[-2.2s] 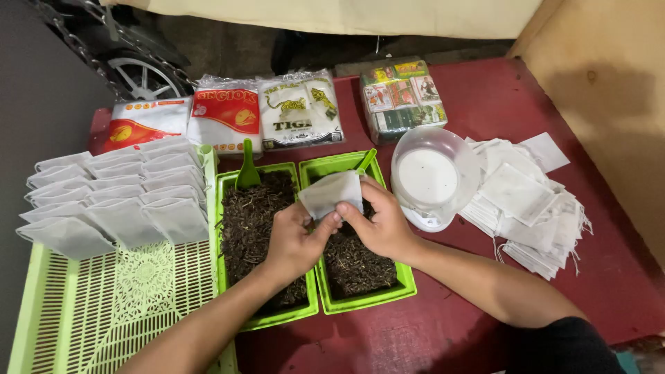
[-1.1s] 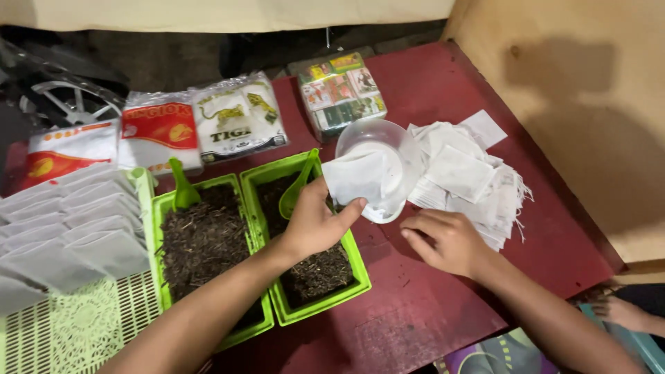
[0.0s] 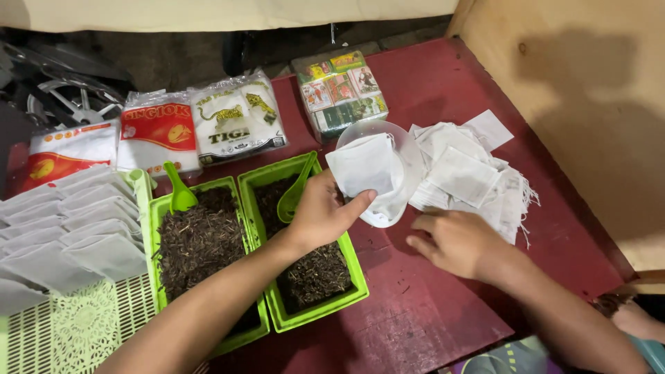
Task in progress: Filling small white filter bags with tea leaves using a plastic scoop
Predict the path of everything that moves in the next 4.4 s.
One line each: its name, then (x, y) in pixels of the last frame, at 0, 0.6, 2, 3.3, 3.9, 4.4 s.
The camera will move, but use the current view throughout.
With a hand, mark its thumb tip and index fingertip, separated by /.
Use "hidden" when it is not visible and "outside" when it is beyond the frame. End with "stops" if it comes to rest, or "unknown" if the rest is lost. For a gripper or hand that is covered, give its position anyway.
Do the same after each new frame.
white filter bag with tea leaves: (362, 167) (367, 158) (370, 153) (360, 150) stops
left hand: (374, 190)/(373, 176) (378, 174)/(375, 155) (359, 150)/(357, 142) (367, 158)/(362, 164) (351, 156)/(354, 142) (340, 151)/(339, 140)
right hand: (413, 244)/(414, 235) (370, 163)/(386, 164) (382, 146)/(376, 141) (372, 152)/(364, 147) (382, 138)/(377, 131) (363, 140)/(360, 129)

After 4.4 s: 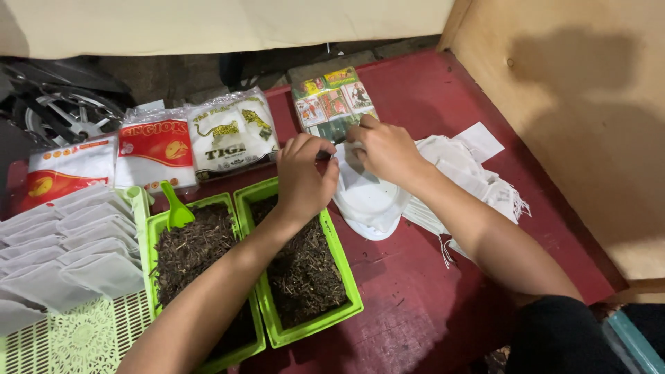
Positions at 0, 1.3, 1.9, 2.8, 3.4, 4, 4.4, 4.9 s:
white filter bag with tea leaves: (353, 165) (368, 159) (362, 159) (353, 158) (353, 158) (353, 163) (347, 142) (249, 244)
left hand: (335, 165)/(333, 154) (363, 171)/(360, 160) (369, 177)/(357, 154) (356, 178)/(334, 125) (353, 176)/(339, 130) (332, 173)/(324, 144) (328, 180)/(307, 145) (265, 270)/(263, 260)
right hand: (357, 153)/(354, 142) (375, 162)/(369, 127) (377, 153)/(374, 145) (376, 175)/(372, 120) (373, 156)/(368, 134) (352, 146)/(353, 135) (353, 147)/(359, 144) (245, 235)/(245, 229)

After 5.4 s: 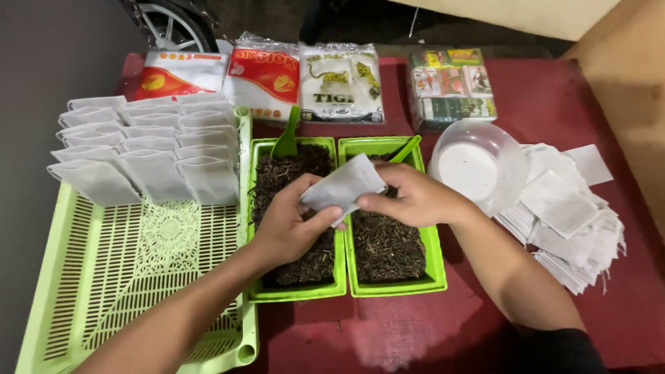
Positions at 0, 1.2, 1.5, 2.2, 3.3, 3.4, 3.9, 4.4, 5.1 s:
white filter bag with tea leaves: (343, 189) (349, 201) (353, 205) (372, 190) (362, 193) stops
left hand: (348, 215)/(343, 196) (345, 215)/(352, 194) (348, 216)/(353, 197) (365, 198)/(369, 182) (354, 197)/(358, 190) (355, 197)/(358, 190) (350, 201)/(349, 188) (355, 202)/(354, 192) (357, 209)/(354, 189)
right hand: (360, 202)/(350, 199) (358, 222)/(343, 211) (366, 225)/(349, 216) (390, 222)/(373, 205) (401, 219)/(381, 194) (395, 221)/(377, 197) (392, 226)/(369, 204) (395, 231)/(371, 207) (396, 232)/(375, 212)

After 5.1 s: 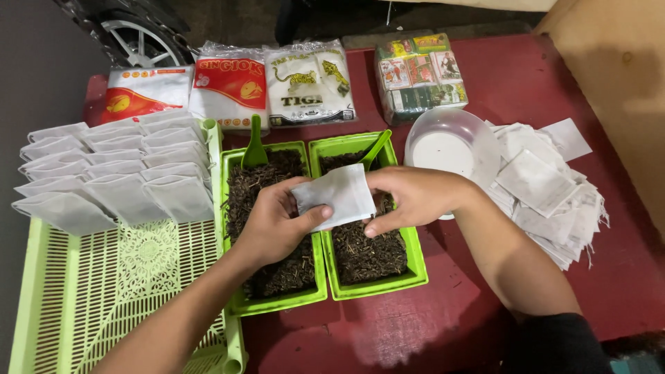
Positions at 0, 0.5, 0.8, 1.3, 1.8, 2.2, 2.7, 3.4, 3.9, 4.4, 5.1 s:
white filter bag with tea leaves: (334, 197) (333, 197) (338, 200) (324, 191) (349, 206) (320, 200) (340, 163) (474, 123) (451, 130) (451, 130) (449, 139)
left hand: (329, 211)/(326, 191) (327, 208)/(324, 188) (331, 211)/(328, 188) (313, 193)/(310, 184) (347, 239)/(345, 206) (346, 216)/(341, 190) (364, 193)/(356, 189) (484, 138)/(468, 129) (450, 135)/(449, 87) (446, 143)/(450, 106) (433, 140)/(437, 105)
right hand: (367, 232)/(346, 212) (367, 232)/(347, 214) (374, 232)/(354, 212) (369, 213)/(356, 196) (355, 191)/(347, 185) (356, 193)/(354, 186) (373, 169)/(381, 163) (489, 129)/(498, 131) (486, 132)/(495, 101) (468, 122)/(467, 109) (449, 127)/(453, 117)

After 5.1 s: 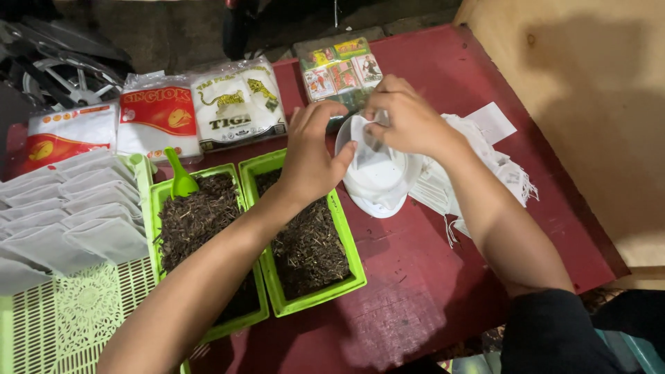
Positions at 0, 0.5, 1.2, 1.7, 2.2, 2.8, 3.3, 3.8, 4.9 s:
white filter bag with tea leaves: (369, 142) (355, 152) (298, 208) (311, 182) (346, 142) (361, 145) (374, 151) (377, 141) (369, 134)
left hand: (352, 146)/(346, 112) (367, 174)/(364, 159) (309, 229)/(299, 220) (326, 204)/(320, 202) (364, 155)/(353, 155) (373, 157)/(365, 154) (384, 164)/(374, 150) (375, 157)/(361, 141) (370, 148)/(357, 118)
right hand: (371, 130)/(372, 120) (352, 146)/(353, 136) (299, 222)/(305, 208) (362, 176)/(351, 163) (411, 229)/(397, 211) (407, 224)/(390, 218) (407, 178)/(409, 133) (384, 138)/(386, 132) (379, 130)/(374, 109)

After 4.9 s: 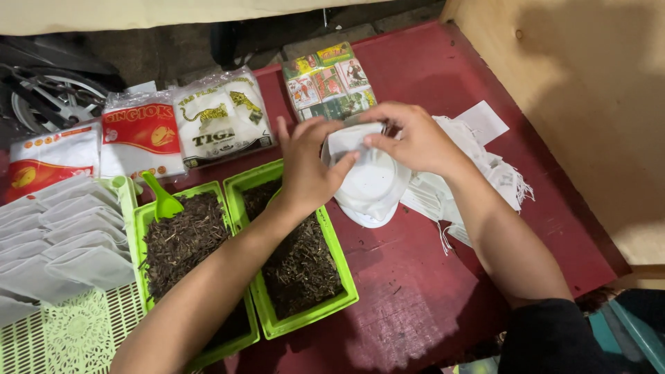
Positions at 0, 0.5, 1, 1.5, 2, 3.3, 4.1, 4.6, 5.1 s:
white filter bag with tea leaves: (354, 144) (351, 137) (351, 137) (351, 146) (351, 164) (335, 186) stops
left hand: (356, 158)/(342, 129) (348, 150)/(313, 109) (348, 156)/(327, 119) (347, 156)/(332, 128) (369, 175)/(364, 147) (349, 191)/(347, 187) stops
right hand: (365, 140)/(359, 119) (377, 137)/(373, 92) (376, 133)/(373, 102) (364, 135)/(364, 127) (364, 151)/(359, 146) (395, 245)/(383, 228) (403, 238)/(388, 221) (412, 258)/(415, 252) (406, 247)/(411, 250)

